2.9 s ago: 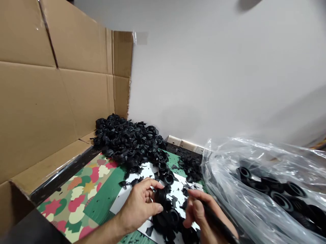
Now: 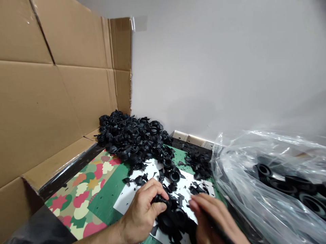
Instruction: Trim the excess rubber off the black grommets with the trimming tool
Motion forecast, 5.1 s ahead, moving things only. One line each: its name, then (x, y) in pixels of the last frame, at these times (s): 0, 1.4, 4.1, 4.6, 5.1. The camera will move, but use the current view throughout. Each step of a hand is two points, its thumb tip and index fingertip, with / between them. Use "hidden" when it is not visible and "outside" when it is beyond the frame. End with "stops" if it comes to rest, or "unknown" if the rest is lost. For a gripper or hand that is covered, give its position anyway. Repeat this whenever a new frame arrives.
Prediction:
black-handled trimming tool: (214, 225) (189, 199) hidden hidden hidden
left hand: (163, 203)/(169, 202) (162, 203)/(167, 196) (164, 202)/(167, 195) (166, 200)/(164, 189) (162, 185)/(159, 190)
right hand: (190, 201)/(186, 200) (170, 197)/(167, 206) unknown

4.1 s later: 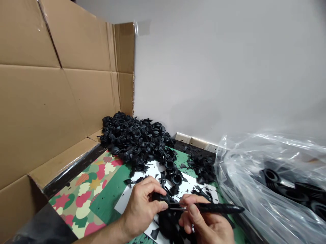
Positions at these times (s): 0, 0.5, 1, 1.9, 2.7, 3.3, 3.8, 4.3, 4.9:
black-handled trimming tool: hidden hidden hidden (194, 198) (191, 199) (195, 197) (224, 200) outside (246, 179)
black ribbed rubber grommet: (161, 200) (161, 197) (164, 198) (168, 196) (166, 197) (172, 197) (193, 187) hidden hidden
black ribbed rubber grommet: hidden hidden hidden hidden hidden hidden hidden (182, 224) (189, 227)
left hand: (167, 204)/(169, 198) (168, 203)/(166, 191) (164, 187)/(162, 192) (171, 204)/(170, 189) (168, 202)/(167, 191) (171, 207)/(172, 191) (167, 191)/(164, 180) (184, 216)/(188, 219) (188, 229)/(194, 235)

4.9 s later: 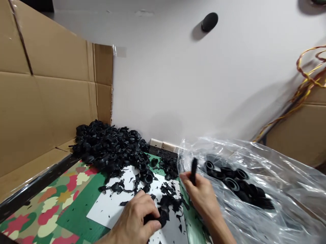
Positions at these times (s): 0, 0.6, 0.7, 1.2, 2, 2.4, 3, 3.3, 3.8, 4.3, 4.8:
black-handled trimming tool: (194, 172) (154, 149) (150, 148) (174, 150) (161, 194) (159, 193) (182, 182) (168, 188) (180, 190) (160, 196) (159, 194)
black ribbed rubber grommet: (155, 218) (127, 183) (125, 183) (126, 187) (134, 200) (139, 199) (137, 212) (138, 203) (140, 191) (142, 188) (143, 195)
left hand: (154, 221)/(158, 224) (126, 178)/(125, 187) (124, 177)/(125, 188) (126, 179)/(125, 188) (135, 186)/(132, 196) (141, 188)/(143, 197) (146, 220)/(139, 216) (143, 208)/(140, 201) (143, 180)/(141, 175) (142, 183)/(140, 181) (147, 187)/(146, 187)
right hand: (181, 172)/(181, 179) (151, 155)/(153, 152) (147, 154)/(150, 151) (170, 152)/(172, 156) (155, 187)/(149, 184) (148, 190)/(144, 194) (177, 175)/(172, 180) (161, 185)/(158, 185) (167, 182)/(164, 182) (152, 190)/(150, 184) (152, 187)/(151, 197)

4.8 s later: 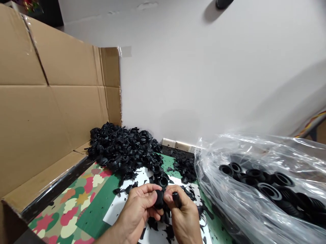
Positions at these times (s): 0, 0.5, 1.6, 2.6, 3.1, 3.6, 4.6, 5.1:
black-handled trimming tool: (176, 199) (204, 192) (198, 202) (174, 207) (194, 206) (187, 207) (194, 200) (192, 209)
black ribbed rubber grommet: (158, 199) (158, 220) (149, 206) (152, 210) (150, 211) (152, 211) (150, 208) (149, 211)
left hand: (163, 192)/(161, 190) (165, 216)/(165, 218) (155, 203)/(155, 198) (162, 212)/(160, 210) (160, 210)/(160, 208) (158, 215)/(160, 214) (156, 210)/(152, 201) (156, 217)/(155, 209)
right hand: (167, 191)/(168, 202) (194, 180)/(193, 188) (184, 200)/(176, 202) (163, 207)/(159, 208) (174, 203)/(170, 198) (167, 207)/(166, 205) (176, 196)/(172, 198) unknown

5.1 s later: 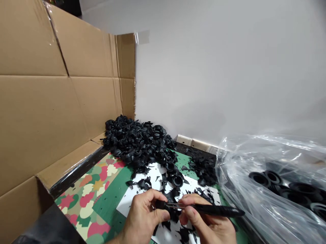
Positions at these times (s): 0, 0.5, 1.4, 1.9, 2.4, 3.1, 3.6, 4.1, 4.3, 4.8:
black-handled trimming tool: (214, 215) (212, 224) (209, 219) (208, 216) (209, 231) (216, 215) (209, 217) (201, 236) (228, 215) (211, 209)
black ribbed rubber grommet: (161, 206) (167, 217) (161, 205) (160, 206) (165, 219) (161, 206) (161, 207) (165, 216) (163, 210) (161, 206)
left hand: (169, 214)/(168, 206) (171, 221)/(169, 216) (165, 213)/(163, 199) (168, 215)/(165, 202) (171, 223)/(167, 214) (168, 213)/(162, 201) (170, 214)/(165, 202) (173, 223)/(166, 209) (170, 219)/(165, 205) (170, 208)/(161, 202)

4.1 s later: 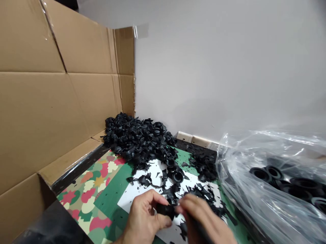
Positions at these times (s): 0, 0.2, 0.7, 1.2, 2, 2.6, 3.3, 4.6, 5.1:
black-handled trimming tool: (200, 229) (227, 209) (211, 204) (222, 209) (181, 192) (180, 191) (181, 195) hidden hidden
black ribbed rubber grommet: (165, 211) (163, 205) (160, 202) (163, 203) (164, 200) (164, 200) (160, 195) (156, 187) (159, 191)
left hand: (173, 217)/(166, 204) (170, 213)/(164, 200) (169, 202)/(161, 197) (172, 206)/(165, 199) (166, 199)/(162, 193) (168, 205)/(163, 191) (159, 188)/(158, 186) (155, 175)/(159, 179) (157, 180)/(160, 182)
right hand: (189, 205)/(182, 203) (196, 195)/(195, 193) (190, 199)/(186, 197) (191, 197)/(188, 196) (171, 199)/(170, 208) (170, 197)/(169, 208) (168, 198)/(165, 204) unknown

